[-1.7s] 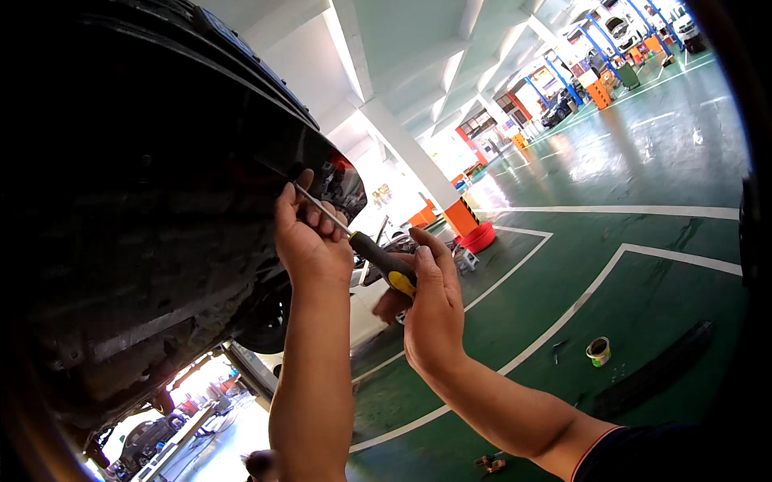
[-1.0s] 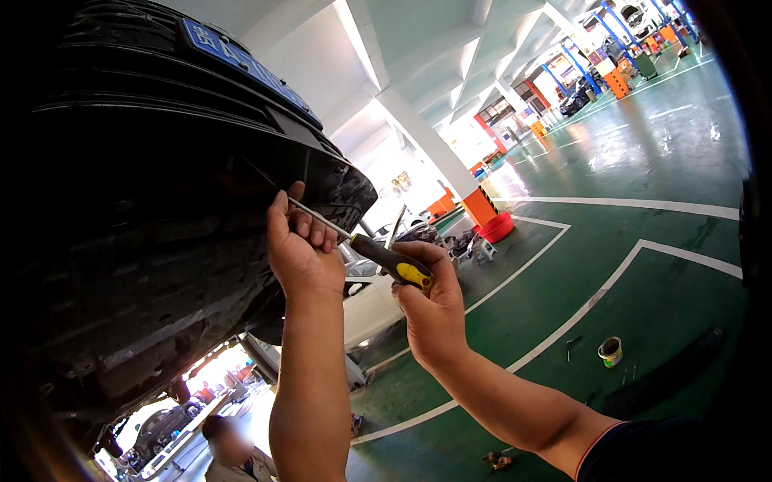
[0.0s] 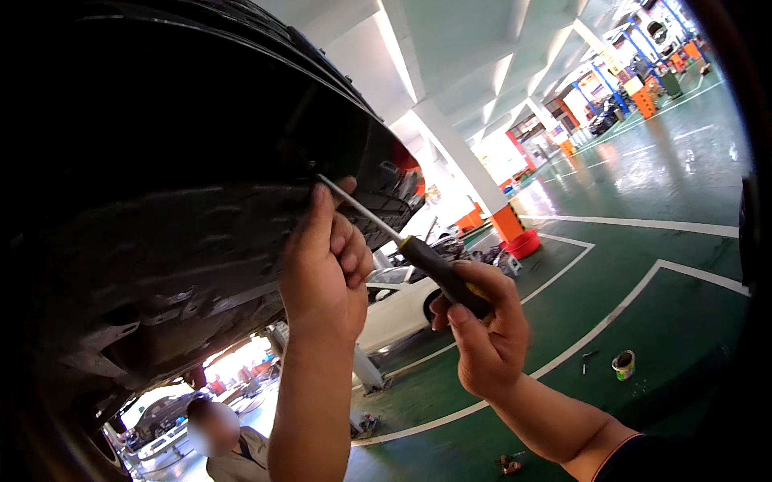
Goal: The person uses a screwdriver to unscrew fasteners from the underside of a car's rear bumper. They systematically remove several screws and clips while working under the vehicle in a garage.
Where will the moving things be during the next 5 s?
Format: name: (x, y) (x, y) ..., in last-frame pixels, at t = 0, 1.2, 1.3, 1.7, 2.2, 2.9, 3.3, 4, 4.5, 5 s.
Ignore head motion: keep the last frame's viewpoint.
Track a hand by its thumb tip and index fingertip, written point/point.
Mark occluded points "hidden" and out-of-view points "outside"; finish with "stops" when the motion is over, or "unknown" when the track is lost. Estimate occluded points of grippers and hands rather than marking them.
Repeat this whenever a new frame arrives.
black and yellow screwdriver: (416, 251) (401, 243) (399, 243) (424, 227) (416, 240) (398, 243) (373, 257) (382, 258) (387, 256) (387, 265)
left hand: (325, 197)/(351, 195) (372, 179)/(387, 190) (376, 178)/(391, 193) (382, 159)/(403, 178) (378, 204)/(362, 172) (344, 177)/(364, 191) (334, 197)/(353, 208) (344, 194)/(361, 210) (353, 196)/(370, 213) (351, 202)/(370, 214)
right hand: (452, 309)/(458, 268) (410, 290)/(406, 233) (414, 292)/(408, 232) (434, 266)/(424, 213) (445, 254)/(410, 248) (417, 294)/(421, 254) (395, 313)/(393, 281) (417, 310)/(411, 277) (419, 309)/(420, 269) (399, 318)/(410, 275)

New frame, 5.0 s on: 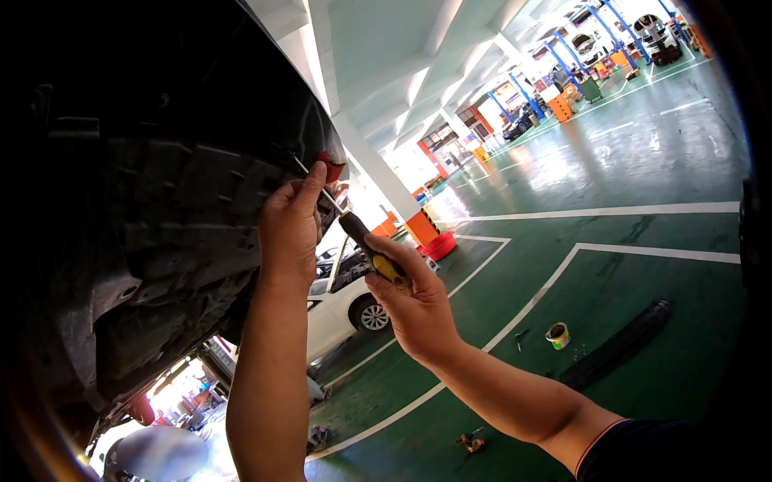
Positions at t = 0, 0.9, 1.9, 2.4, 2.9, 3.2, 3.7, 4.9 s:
black and yellow screwdriver: (352, 224) (409, 238) (347, 226) (342, 222) (313, 235) (321, 226) (339, 219) (319, 234)
left hand: (313, 170)/(328, 184) (313, 229)/(332, 236) (214, 118)/(255, 102) (222, 111)/(265, 104) (245, 134)/(300, 152) (242, 136)/(289, 151) (242, 119)/(289, 134) (217, 126)/(271, 147)
right hand: (371, 272)/(373, 234) (449, 292)/(451, 247) (413, 331)/(418, 255) (436, 297)/(395, 248) (337, 330)/(344, 229) (368, 334)/(374, 253) (390, 348)/(386, 263) (398, 362)/(422, 246)

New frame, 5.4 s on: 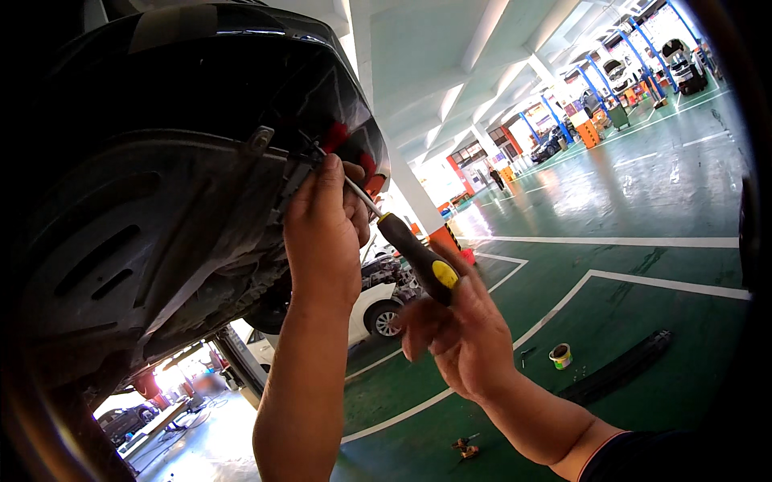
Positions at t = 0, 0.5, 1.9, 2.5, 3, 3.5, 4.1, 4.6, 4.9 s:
black and yellow screwdriver: (390, 225) (389, 225) (388, 243) (554, 434) hidden hidden hidden hidden hidden
left hand: (328, 157)/(359, 174) (332, 156)/(361, 171) (306, 167)/(323, 150) (426, 438)/(435, 437) (330, 355)/(339, 367) (302, 248)/(287, 250) (276, 266)/(262, 270) (408, 481)/outside outside
right hand: (441, 292)/(433, 245) (427, 316)/(428, 256) (430, 314)/(413, 275) (560, 442)/(558, 442) (614, 460)/(615, 465) (606, 451)/(606, 458) outside outside outside

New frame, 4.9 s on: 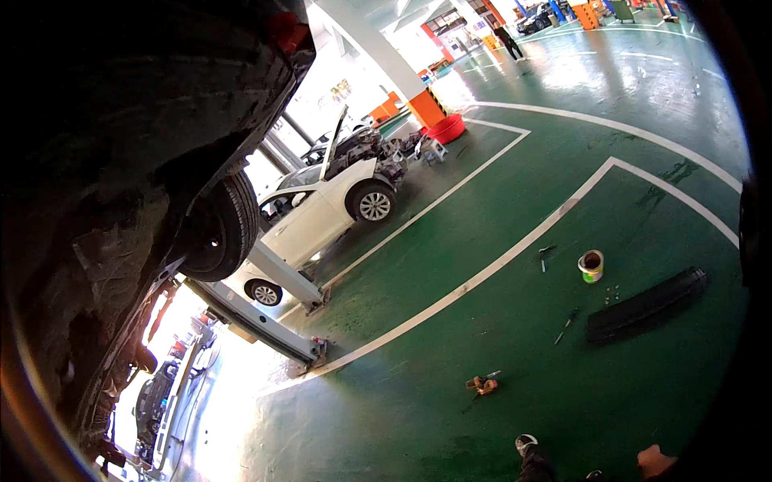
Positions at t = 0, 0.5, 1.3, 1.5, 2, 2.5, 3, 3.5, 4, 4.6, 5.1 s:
black and yellow screwdriver: hidden (468, 311) (299, 154) (301, 153) (299, 154) (298, 155) (294, 155) (292, 155) (291, 156) (296, 157) (298, 158)
left hand: outside (307, 332)/(315, 337) (268, 132)/(260, 133) (270, 130)/(262, 133) (271, 132)/(261, 125) (271, 130)/(260, 124) (270, 132)/(258, 124) (249, 129)/(259, 135) (248, 126)/(256, 148) (252, 127)/(259, 135) (251, 127)/(257, 138)
right hand: (638, 467)/(640, 465) (477, 318)/(473, 316) (315, 172)/(309, 156) (318, 171)/(311, 155) (317, 170)/(310, 155) (318, 166)/(308, 157) (321, 157)/(295, 163) (302, 180)/(301, 154) (301, 177)/(304, 152) (329, 165)/(313, 169) (333, 164)/(324, 160)

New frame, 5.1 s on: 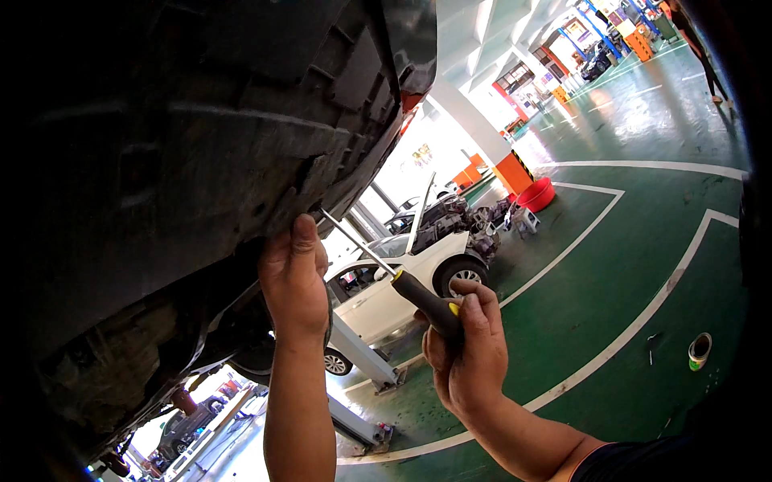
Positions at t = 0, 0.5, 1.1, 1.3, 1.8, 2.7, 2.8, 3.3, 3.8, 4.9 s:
black and yellow screwdriver: (402, 281) (400, 281) (404, 277) (404, 277) (404, 278) (409, 274) (401, 280) (395, 282) (408, 278) (367, 310)
left hand: (307, 219)/(321, 241) (307, 223)/(320, 231) (304, 221)/(316, 254) (303, 217)/(313, 259) unknown
right hand: (471, 299)/(450, 285) (458, 308)/(462, 285) (460, 308)/(472, 277) (465, 302)/(462, 275) (467, 303)/(464, 276) (481, 295)/(463, 274) (480, 295)/(450, 283) (453, 314)/(454, 285) (447, 322)/(471, 287) (321, 216)/(325, 235)

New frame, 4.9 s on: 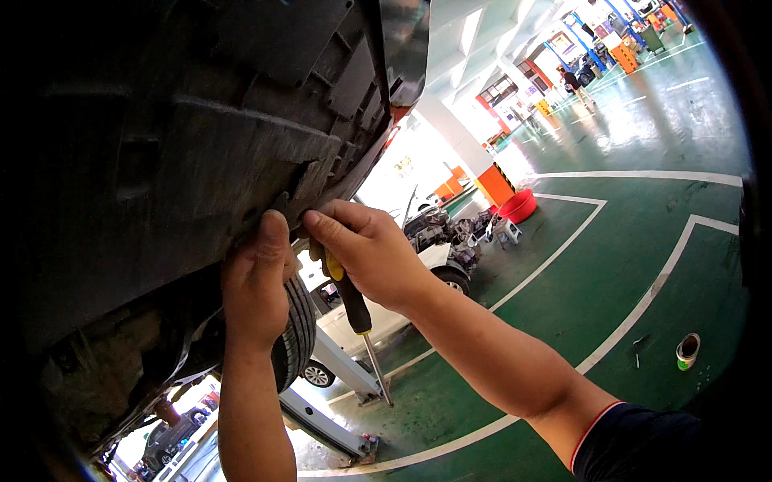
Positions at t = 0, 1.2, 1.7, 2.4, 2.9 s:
black and yellow screwdriver: (357, 316) (367, 309) (360, 310) (477, 357) (548, 431)
right hand: (311, 220)/(314, 240) (316, 227)/(328, 218) (312, 228)/(323, 235) (435, 309)/(436, 309) (523, 400)/(523, 405)

